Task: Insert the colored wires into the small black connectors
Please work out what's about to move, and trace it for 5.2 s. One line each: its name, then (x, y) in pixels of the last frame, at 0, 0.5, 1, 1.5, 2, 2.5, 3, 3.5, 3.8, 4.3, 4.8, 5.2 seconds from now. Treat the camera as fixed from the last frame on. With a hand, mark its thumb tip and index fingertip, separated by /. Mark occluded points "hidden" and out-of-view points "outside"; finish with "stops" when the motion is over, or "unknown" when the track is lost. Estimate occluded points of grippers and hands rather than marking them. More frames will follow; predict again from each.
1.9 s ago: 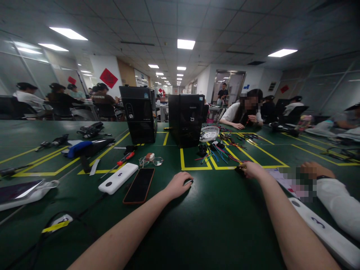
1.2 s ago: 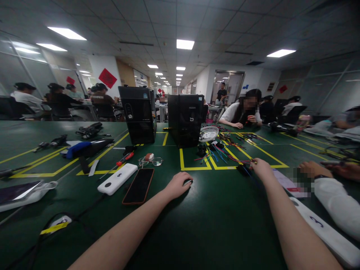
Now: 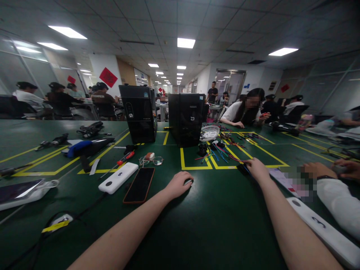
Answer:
small black connectors with colored wires: (243, 168) (244, 169) (245, 170) (245, 170) (244, 169) (233, 169) (188, 181) stops
left hand: (192, 182)/(195, 181) (192, 182)/(195, 181) (192, 182)/(195, 181) (192, 182)/(194, 181) (192, 182)/(194, 181) (192, 182)/(195, 181) (184, 171)/(187, 169) stops
right hand: (247, 163)/(245, 163) (249, 166)/(243, 165) (252, 162)/(250, 164) (251, 168)/(249, 168) (250, 168)/(247, 169) (240, 167)/(235, 169) (193, 184)/(189, 178) (192, 187)/(187, 178) (192, 186)/(187, 178) stops

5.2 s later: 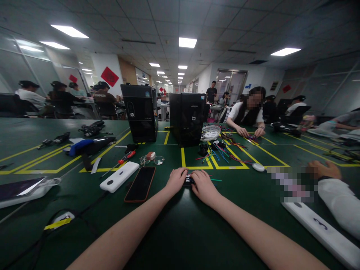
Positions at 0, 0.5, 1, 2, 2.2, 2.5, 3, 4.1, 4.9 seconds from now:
left hand: (186, 170)/(189, 170) (192, 182)/(192, 172) (192, 182)/(193, 174) (190, 178)/(190, 171) (188, 177)/(189, 170) (194, 183)/(195, 175) stops
right hand: (194, 184)/(190, 178) (196, 180)/(192, 174) (195, 178)/(193, 179) (195, 179)/(192, 180) (191, 186)/(189, 186) (197, 177)/(195, 174) (198, 177)/(197, 177) stops

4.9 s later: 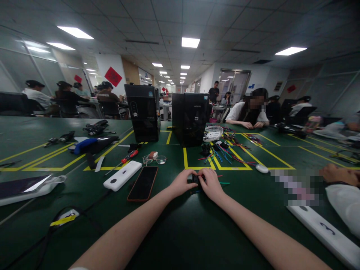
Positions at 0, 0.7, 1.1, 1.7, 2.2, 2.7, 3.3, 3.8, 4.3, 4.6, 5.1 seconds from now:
small black connectors with colored wires: (195, 179) (195, 179) (195, 179) (191, 175) (194, 179) (195, 179) (193, 178) (193, 176) (208, 177) (239, 170) (247, 171)
left hand: (197, 185)/(198, 176) (197, 184)/(197, 176) (198, 185)/(198, 177) (192, 178)/(192, 170) (196, 181)/(194, 174) (195, 180)/(194, 174) (193, 179)/(192, 172) (192, 177)/(190, 171) (195, 180)/(196, 168) (194, 181)/(196, 169) (195, 181)/(197, 171)
right hand: (201, 177)/(199, 178) (201, 176)/(200, 176) (201, 176)/(200, 177) (194, 189)/(194, 189) (201, 178)/(199, 178) (205, 172)/(203, 174) (199, 194)/(199, 194) (200, 180)/(198, 180) (208, 178)/(212, 177) (238, 171)/(243, 172) (251, 164)/(252, 165)

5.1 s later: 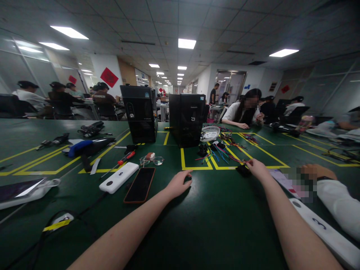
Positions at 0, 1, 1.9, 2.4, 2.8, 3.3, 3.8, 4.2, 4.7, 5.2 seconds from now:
small black connectors with colored wires: (243, 170) (241, 169) (244, 170) (243, 169) (242, 169) (243, 169) (243, 169) (243, 169) (237, 166) (186, 184)
left hand: (191, 182)/(193, 171) (191, 181)/(194, 176) (192, 181)/(194, 177) (191, 182)/(194, 176) (191, 182)/(194, 176) (191, 182)/(194, 177) (191, 181)/(194, 177) (192, 182)/(194, 177) (192, 181)/(194, 178) (184, 171)/(188, 170)
right hand: (246, 163)/(247, 164) (243, 166)/(241, 165) (250, 163)/(249, 160) (247, 165)/(244, 163) (246, 165)/(244, 163) (246, 164)/(243, 164) (250, 167)/(246, 166) (250, 169)/(245, 168) (237, 169)/(239, 169) (191, 189)/(183, 176)

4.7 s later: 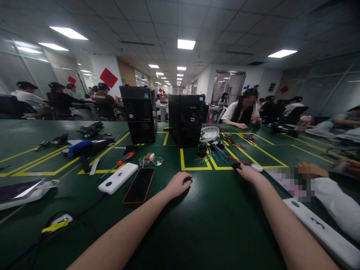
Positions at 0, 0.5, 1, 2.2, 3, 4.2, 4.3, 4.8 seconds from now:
small black connectors with colored wires: (237, 167) (185, 184) (186, 184) (189, 179) stops
left hand: (191, 182)/(194, 178) (183, 171)/(187, 170) (182, 172)/(187, 167) (190, 184)/(193, 173) (192, 187)/(194, 171) (190, 184)/(192, 169) stops
right hand: (237, 169)/(239, 169) (190, 190)/(182, 176) (187, 192)/(183, 180) (196, 177)/(192, 178) (193, 180)/(192, 178) (197, 177)/(194, 177) (197, 176)/(194, 176) (201, 171)/(198, 171)

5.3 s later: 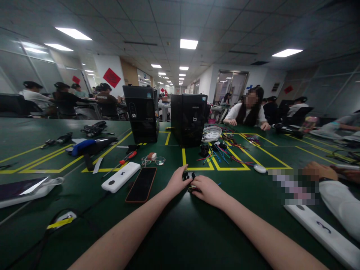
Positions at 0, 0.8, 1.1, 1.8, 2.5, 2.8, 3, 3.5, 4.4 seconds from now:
small black connectors with colored wires: (188, 177) (191, 176) (205, 178) (251, 172) stops
left hand: (190, 179)/(188, 165) (190, 178)/(189, 171) (192, 184)/(195, 173) (193, 184)/(196, 180) (193, 184)/(196, 179) unknown
right hand: (194, 192)/(191, 188) (198, 181)/(200, 171) (207, 181)/(209, 176) (251, 166)/(254, 170) (253, 167)/(252, 166) (251, 167)/(249, 167) (251, 168)/(249, 168) (258, 166)/(258, 168) (256, 169)/(252, 167)

